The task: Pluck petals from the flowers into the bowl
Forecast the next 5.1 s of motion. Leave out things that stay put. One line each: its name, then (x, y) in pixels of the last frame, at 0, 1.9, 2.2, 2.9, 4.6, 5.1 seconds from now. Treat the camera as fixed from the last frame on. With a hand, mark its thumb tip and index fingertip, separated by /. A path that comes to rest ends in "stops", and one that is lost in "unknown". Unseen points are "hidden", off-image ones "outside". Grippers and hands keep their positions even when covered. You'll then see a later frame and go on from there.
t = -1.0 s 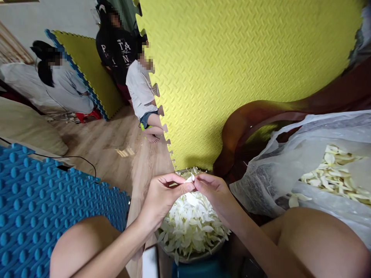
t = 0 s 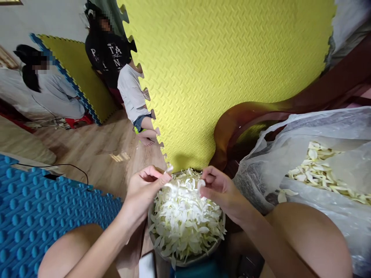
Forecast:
left hand: (175, 175)/(163, 181) (163, 179)/(166, 179) (171, 179)/(175, 182) (189, 198)/(194, 201) unknown

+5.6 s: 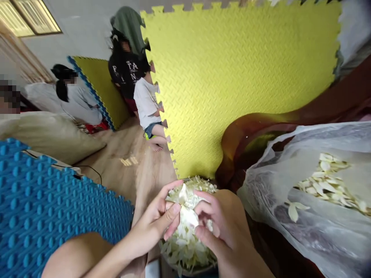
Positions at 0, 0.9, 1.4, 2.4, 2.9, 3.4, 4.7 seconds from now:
white flower with long petals: (188, 207) (156, 194) (180, 182) (187, 183) (184, 187) (186, 165) (201, 185)
left hand: (182, 203)/(183, 184) (165, 185)/(159, 172) (168, 189)/(181, 182) (182, 179)/(180, 185) (178, 186)/(178, 194) (178, 161)/(178, 155) (192, 175)/(195, 163)

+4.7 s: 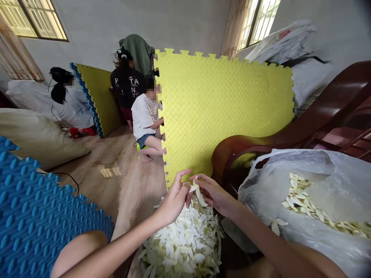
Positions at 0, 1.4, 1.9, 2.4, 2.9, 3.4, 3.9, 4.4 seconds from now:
white flower with long petals: (197, 192) (177, 181) (185, 187) (182, 193) (186, 192) (200, 195) (187, 185) (182, 184)
left hand: (190, 182)/(192, 173) (178, 178)/(178, 179) (181, 182)/(180, 182) (179, 183)/(179, 181) (183, 183)/(183, 180) (199, 192)/(194, 193) (191, 182)/(184, 175) (189, 187)/(175, 172)
right hand: (194, 179)/(194, 181) (179, 173)/(179, 186) (185, 167)/(182, 184) (179, 179)/(187, 186) (181, 177)/(183, 181) (201, 174)/(198, 187) (195, 178)/(197, 181) (185, 190)/(184, 189)

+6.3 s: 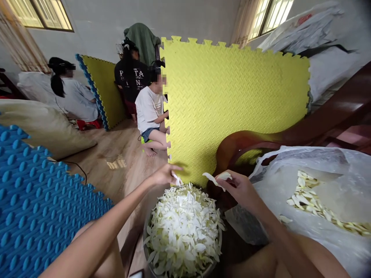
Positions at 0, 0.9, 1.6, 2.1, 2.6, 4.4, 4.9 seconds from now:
white flower with long petals: (218, 179) (205, 191) (204, 187) (220, 182) (233, 178) (216, 184) (203, 188)
right hand: (217, 179)/(216, 182) (202, 188)/(205, 195) (204, 180)/(204, 189) unknown

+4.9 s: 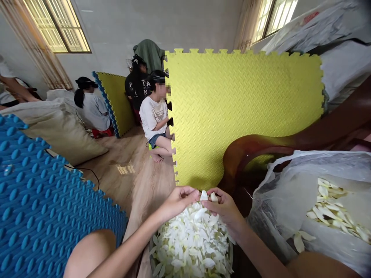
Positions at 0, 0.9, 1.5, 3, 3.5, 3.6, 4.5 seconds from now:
white flower with long petals: (208, 198) (201, 193) (215, 186) (209, 198) (201, 192) (202, 194) (202, 191)
left hand: (200, 192)/(200, 200) (199, 197)/(198, 199) (189, 192)/(190, 197) (185, 193)/(186, 192) (201, 193)/(200, 194) (203, 197)/(201, 197) (203, 196)/(198, 184)

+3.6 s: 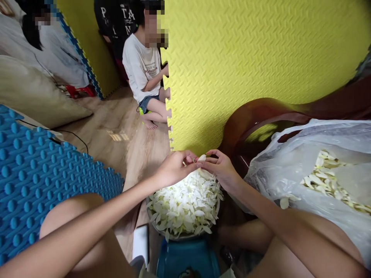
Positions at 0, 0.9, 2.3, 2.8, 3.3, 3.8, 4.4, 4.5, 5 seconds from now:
white flower with long petals: (201, 161) (202, 158) (209, 160) (212, 167) (197, 155) (216, 161) (202, 166) (199, 171) (201, 168)
left hand: (203, 164)/(200, 163) (204, 163)/(198, 150) (196, 157)/(192, 159) (211, 166)/(205, 167) (191, 139)/(186, 141) (178, 132)/(171, 133) (199, 165)/(198, 160) (207, 174)/(207, 169) (211, 172)/(207, 175)
right hand: (200, 162)/(209, 155) (204, 164)/(205, 157) (206, 163)/(213, 156) (202, 165)/(210, 163) (207, 157)/(211, 158) (215, 148)/(215, 153) (199, 172)/(210, 168) (196, 175)/(209, 170) (202, 166)/(218, 165)

